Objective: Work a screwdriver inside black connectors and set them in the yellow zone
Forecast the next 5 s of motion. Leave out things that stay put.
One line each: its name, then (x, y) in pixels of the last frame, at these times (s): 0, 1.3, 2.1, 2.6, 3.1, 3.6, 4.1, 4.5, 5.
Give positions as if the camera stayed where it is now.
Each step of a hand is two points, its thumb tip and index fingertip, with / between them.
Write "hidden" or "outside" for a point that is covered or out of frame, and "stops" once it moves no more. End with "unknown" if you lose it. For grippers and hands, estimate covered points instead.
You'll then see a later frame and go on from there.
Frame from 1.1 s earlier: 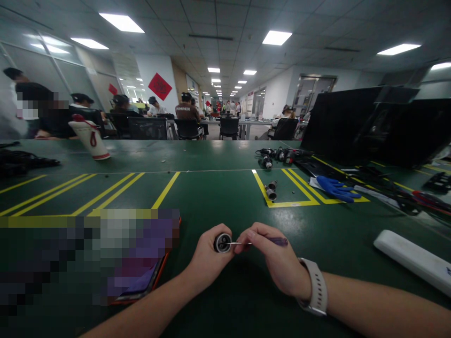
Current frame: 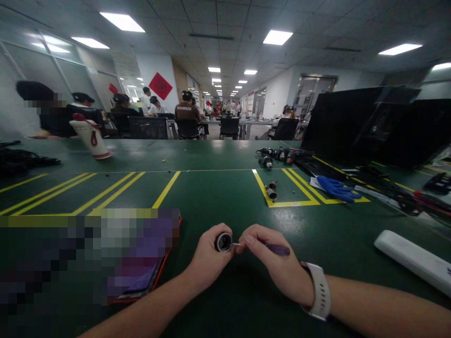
purple-handled screwdriver: (266, 248) (264, 241) (265, 248) (270, 242) (266, 259) (266, 247) (267, 247) (265, 247) (270, 248)
right hand: (245, 237)/(241, 256) (247, 231)/(239, 243) (244, 240)/(238, 255) (251, 231)/(244, 243) (245, 248)/(237, 260) (246, 237)/(240, 252) (247, 236)/(241, 249) (244, 238)/(240, 253) (251, 236)/(246, 256)

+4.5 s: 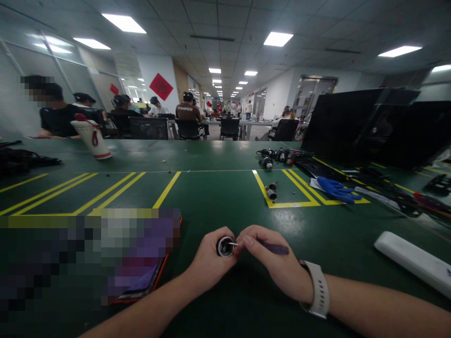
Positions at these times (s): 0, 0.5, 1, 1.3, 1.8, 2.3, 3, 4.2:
purple-handled screwdriver: (266, 247) (270, 249) (269, 246) (267, 241) (269, 267) (273, 264) (264, 237) (270, 245)
right hand: (244, 238)/(240, 253) (252, 237)/(247, 256) (247, 236)/(244, 254) (249, 231)/(243, 245) (245, 255)/(250, 271) (248, 253)/(251, 269) (248, 225)/(248, 245) (248, 233)/(247, 254)

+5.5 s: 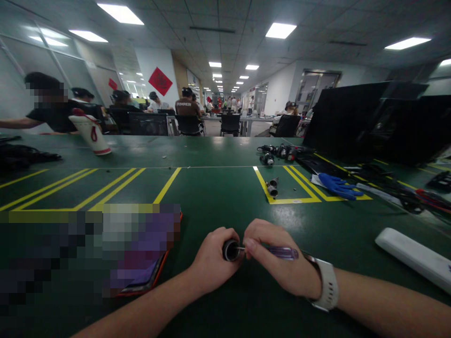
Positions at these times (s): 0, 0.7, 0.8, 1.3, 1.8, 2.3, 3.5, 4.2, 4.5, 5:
purple-handled screwdriver: (272, 252) (272, 245) (271, 237) (270, 241) (270, 234) (268, 247) (267, 240) (264, 241) (296, 180) (292, 190)
black connector with metal ring: (230, 250) (230, 248) (229, 248) (229, 248) (227, 244) (225, 243) (225, 242) (242, 223) (289, 172) (290, 186)
left hand: (242, 253)/(239, 253) (244, 254)/(240, 252) (244, 256)/(241, 252) (242, 254)/(240, 252) (243, 252)/(237, 250) (244, 250)/(236, 248) (244, 250)/(238, 245) (238, 245)/(235, 207) (238, 248)/(241, 214) (241, 254)/(251, 234)
right hand: (246, 242)/(251, 263) (247, 234)/(250, 256) (248, 229)/(249, 249) (247, 231)/(246, 250) (251, 224)/(249, 241) (247, 242)/(250, 259) (248, 240)/(244, 249) (251, 238)/(247, 237) (287, 180)/(288, 179) (291, 190)/(287, 189)

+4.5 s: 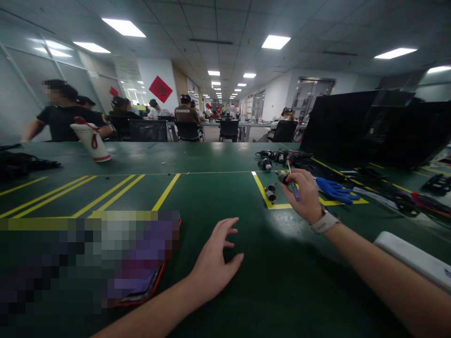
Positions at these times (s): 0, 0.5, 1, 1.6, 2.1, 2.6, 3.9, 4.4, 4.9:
purple-handled screwdriver: (292, 185) (290, 195) (290, 192) (292, 193) (295, 202) (276, 183) (252, 275) (254, 275) (257, 270)
black connector with metal ring: (284, 178) (287, 191) (288, 191) (285, 197) stops
black connector with metal ring: (271, 196) (271, 196) (271, 196) (271, 196) (271, 196) (270, 195) (233, 288) (234, 287) (239, 281)
left hand: (237, 255)/(240, 220) (240, 260)/(250, 240) (243, 267)/(255, 261) unknown
right hand: (284, 185)/(285, 184) (289, 195)/(285, 194) (285, 193)/(285, 192) (289, 191)/(287, 192) (289, 201)/(287, 202) (265, 197)/(266, 191) (246, 298)/(240, 282) (249, 294)/(241, 278) (249, 290)/(242, 272)

